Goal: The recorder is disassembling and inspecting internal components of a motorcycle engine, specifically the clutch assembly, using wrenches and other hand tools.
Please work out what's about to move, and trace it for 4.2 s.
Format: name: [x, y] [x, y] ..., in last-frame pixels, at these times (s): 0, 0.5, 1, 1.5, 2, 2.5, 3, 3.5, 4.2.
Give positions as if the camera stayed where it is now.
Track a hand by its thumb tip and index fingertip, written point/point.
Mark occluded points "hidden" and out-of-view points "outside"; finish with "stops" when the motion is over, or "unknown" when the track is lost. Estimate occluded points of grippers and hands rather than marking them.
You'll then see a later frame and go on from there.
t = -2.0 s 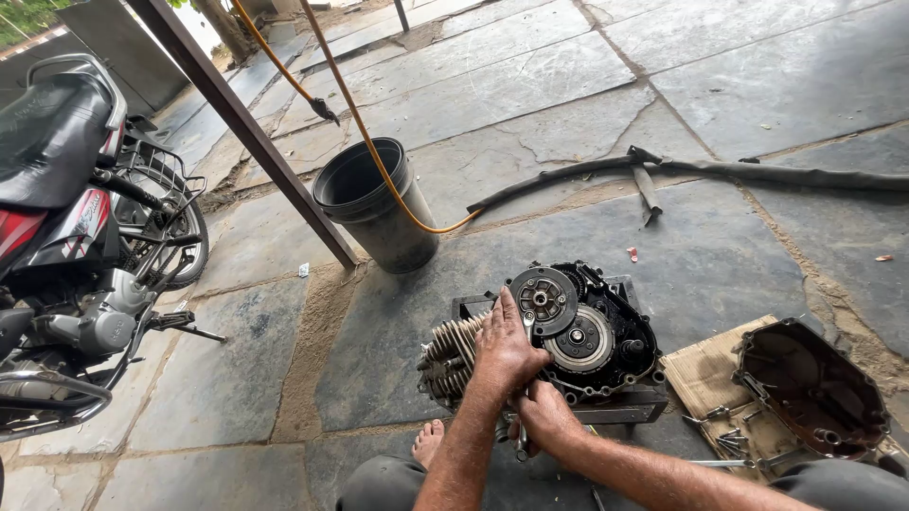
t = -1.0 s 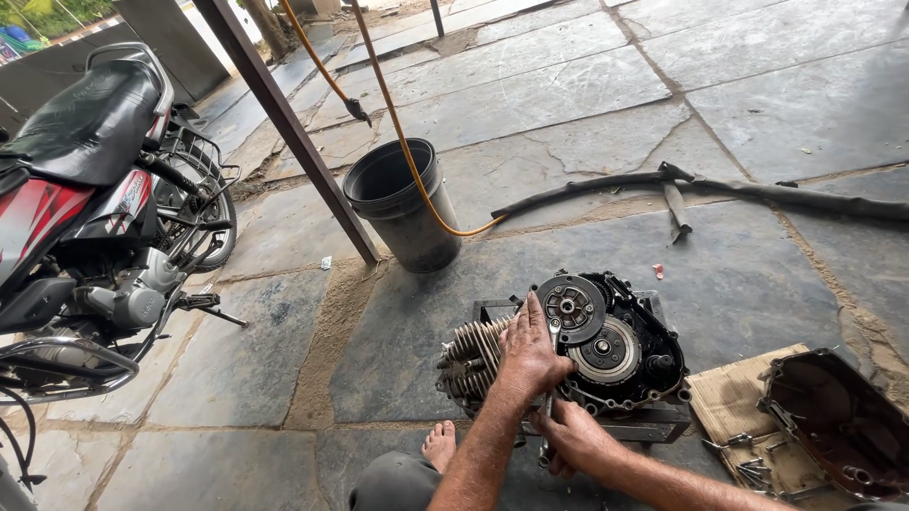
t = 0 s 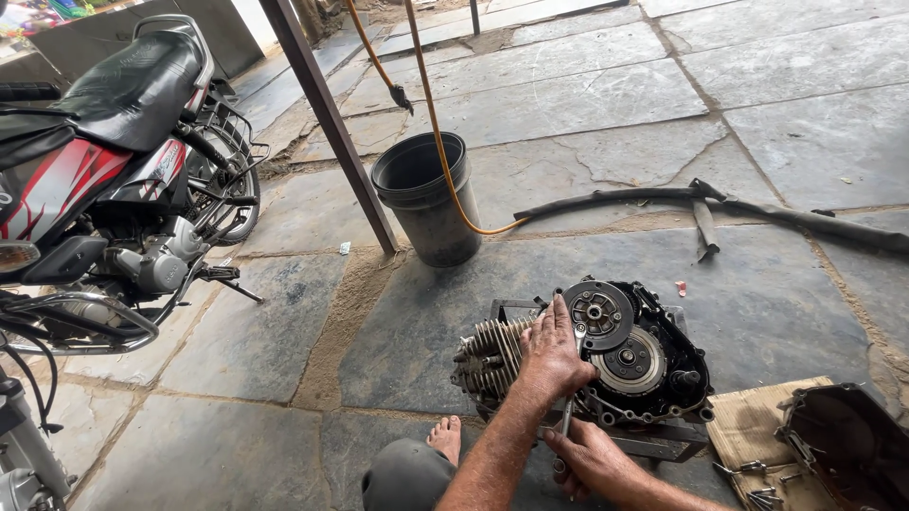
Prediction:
long steel ring spanner: [570, 402] [569, 402] [570, 402] [572, 403] [571, 401] [599, 401] [618, 400] [642, 399] [618, 402]
left hand: [595, 374]/[554, 295] [596, 374]/[555, 296] [595, 373]/[555, 296] [597, 373]/[556, 295] [600, 372]/[557, 296] [616, 338]/[548, 297] [577, 326]/[547, 295] [570, 322]/[545, 297] [567, 321]/[542, 297]
right hand: [551, 427]/[552, 445] [550, 427]/[554, 447] [551, 428]/[555, 448] [551, 428]/[557, 446] [552, 428]/[554, 447] [594, 432]/[588, 447] [611, 417]/[605, 435] [636, 401]/[629, 409] [613, 405]/[599, 414]

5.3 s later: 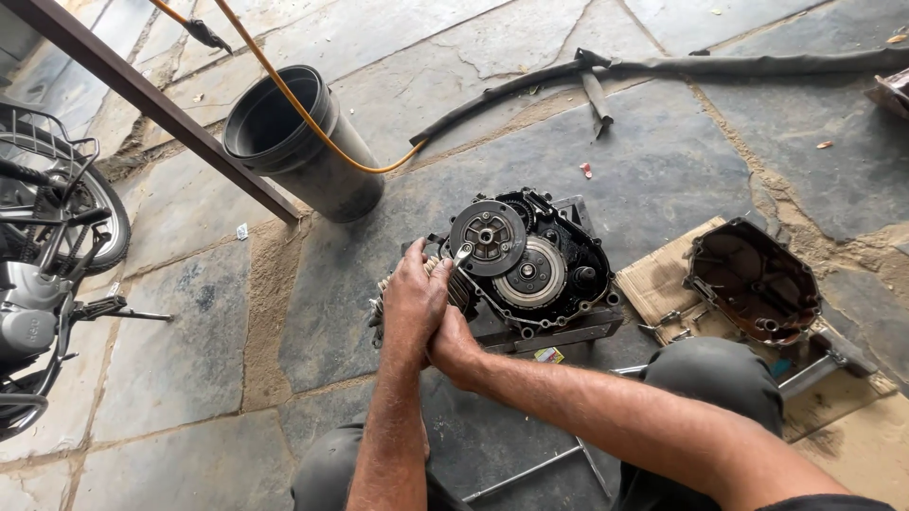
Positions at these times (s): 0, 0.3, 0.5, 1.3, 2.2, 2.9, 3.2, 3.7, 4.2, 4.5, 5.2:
long steel ring spanner: [435, 292] [414, 281] [401, 251] [379, 231] [570, 257] [569, 248] [560, 249] [562, 249] [507, 326] [559, 269] [574, 211]
left hand: [447, 261]/[419, 244] [441, 246]/[409, 224] [422, 225]/[386, 208] [364, 231]/[336, 221] [465, 259]/[458, 249] [469, 256]/[471, 250] [482, 247]/[489, 251] [486, 251]/[489, 252] [481, 259]/[483, 255] [471, 256]/[477, 253] [486, 264]/[485, 275]
right hand: [418, 312]/[408, 320] [408, 277]/[396, 287] [396, 248]/[385, 257] [360, 239]/[356, 251] [550, 257]/[564, 264] [547, 247]/[562, 250] [528, 249]/[541, 247] [534, 247]/[548, 243] [497, 303]/[491, 311] [534, 270]/[532, 272] [517, 241]/[542, 223]

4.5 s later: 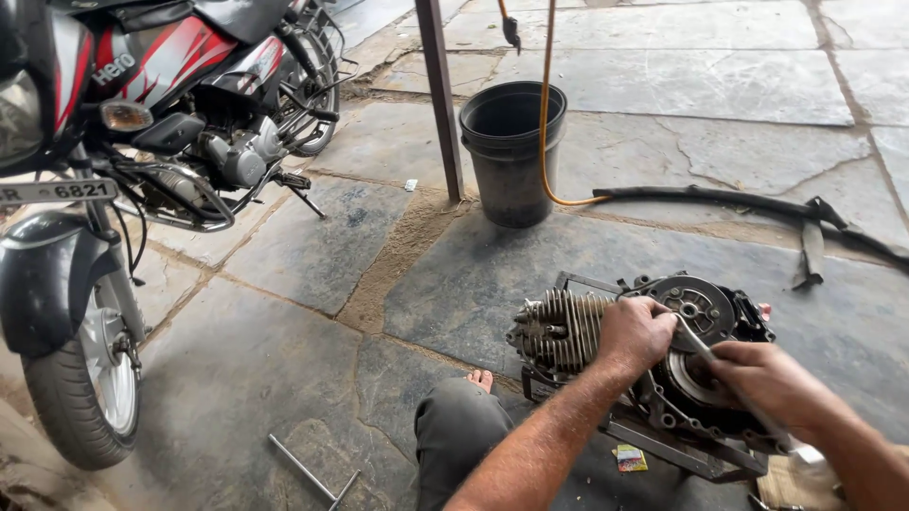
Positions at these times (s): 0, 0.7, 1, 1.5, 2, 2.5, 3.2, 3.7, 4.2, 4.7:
long steel ring spanner: [733, 380] [781, 339] [771, 358] [726, 395] [764, 369] [782, 326] [740, 383] [795, 334] [707, 407] [783, 345]
left hand: [668, 316]/[669, 318] [677, 331]/[665, 340] [676, 331]/[668, 335] [682, 333]/[670, 334] [674, 323]/[673, 325] [677, 332]/[671, 337] [681, 329]/[678, 330] [683, 326]/[675, 331] [684, 324]/[674, 324] [678, 321]/[671, 326]
right hand: [707, 366]/[697, 366] [703, 331]/[731, 331] [712, 338]/[722, 343] [693, 359]/[693, 368] [717, 345]/[705, 338] [707, 330]/[723, 329] [709, 359]/[695, 346] [712, 331]/[727, 325] [684, 353]/[676, 364] [701, 331]/[716, 336]

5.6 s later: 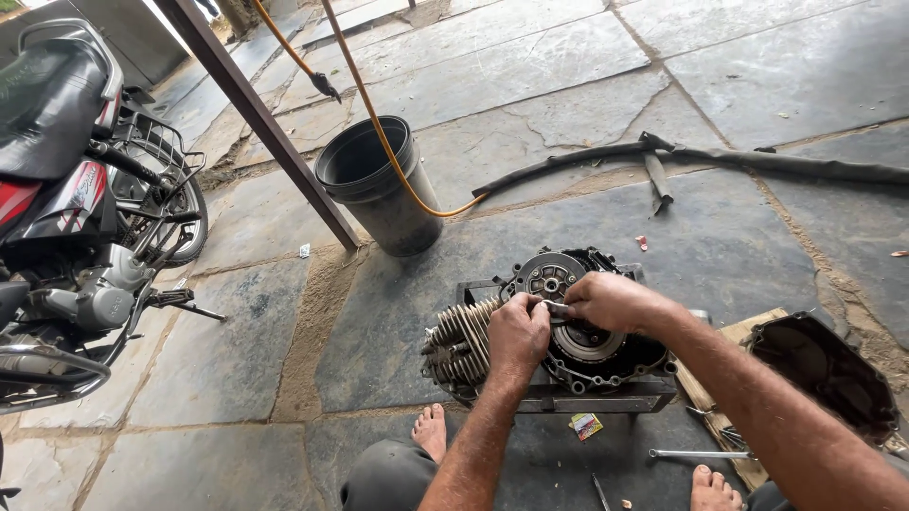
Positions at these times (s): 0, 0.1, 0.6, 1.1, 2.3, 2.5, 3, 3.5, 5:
long steel ring spanner: [625, 312] [627, 292] [585, 373] [626, 289] [634, 304] [628, 298] [562, 379] [624, 293] [621, 276]
right hand: [562, 311]/[563, 315] [564, 306]/[573, 304] [553, 336]/[555, 345] [560, 303]/[582, 302] [568, 303]/[586, 305] [563, 308]/[585, 307] [546, 346]/[546, 354] [574, 303]/[592, 304] [560, 300]/[584, 293]

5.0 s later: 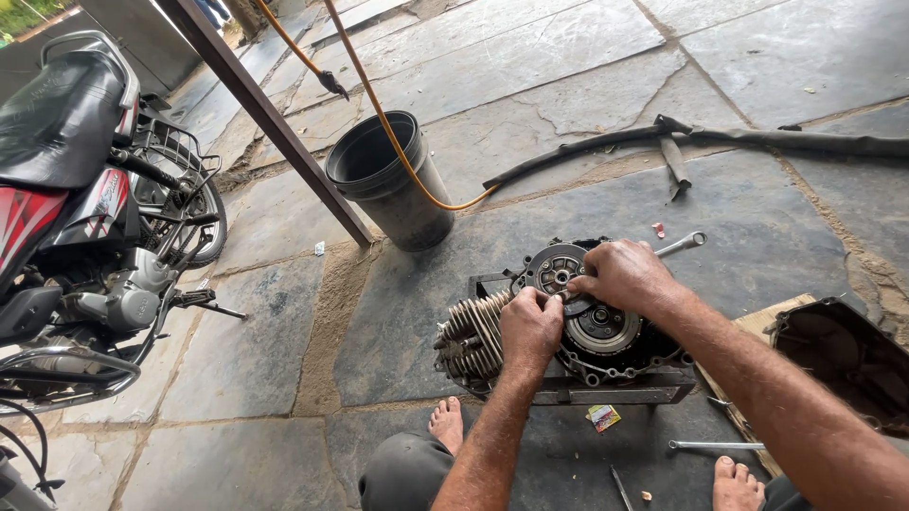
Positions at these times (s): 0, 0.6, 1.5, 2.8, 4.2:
long steel ring spanner: [632, 265] [608, 365] [570, 375] [641, 298] [643, 300]
right hand: [569, 292]/[595, 284] [576, 331]/[566, 331] [558, 340]/[551, 336] [593, 289]/[597, 299] [584, 294]/[599, 294]

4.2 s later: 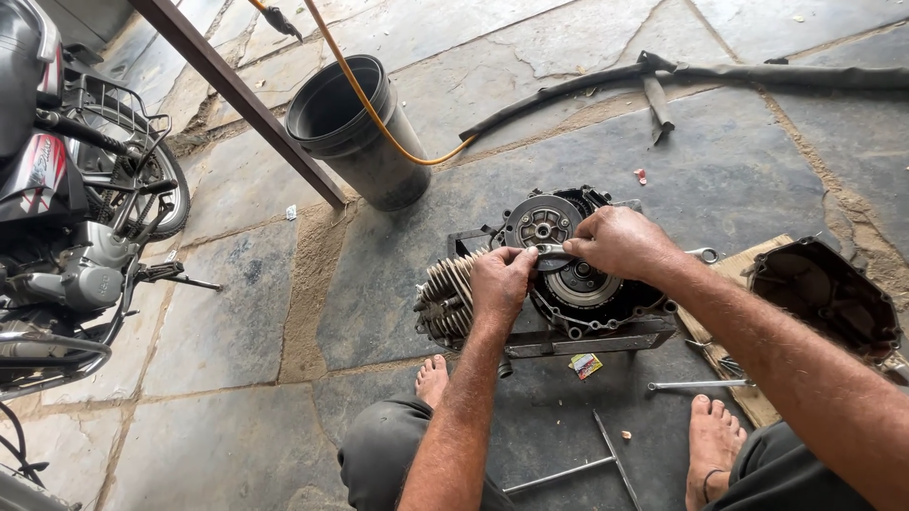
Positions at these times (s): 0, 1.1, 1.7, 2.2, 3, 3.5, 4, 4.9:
long steel ring spanner: [626, 253] [621, 259] [613, 290] [602, 276] [622, 266] [553, 328] [630, 257] [568, 317]
left hand: [532, 250]/[531, 259] [514, 243]/[525, 255] [534, 252]/[532, 258] [522, 243]/[524, 252] [534, 253]/[534, 259] [529, 240]/[528, 259] [539, 250]/[537, 260] [537, 251]/[531, 260]
right hand: [566, 248]/[581, 249] [566, 249]/[567, 256] [562, 267]/[568, 274] [575, 249]/[569, 254] [562, 260]/[575, 259] [541, 289]/[534, 289] [560, 255]/[573, 254] [552, 292]/[542, 292]

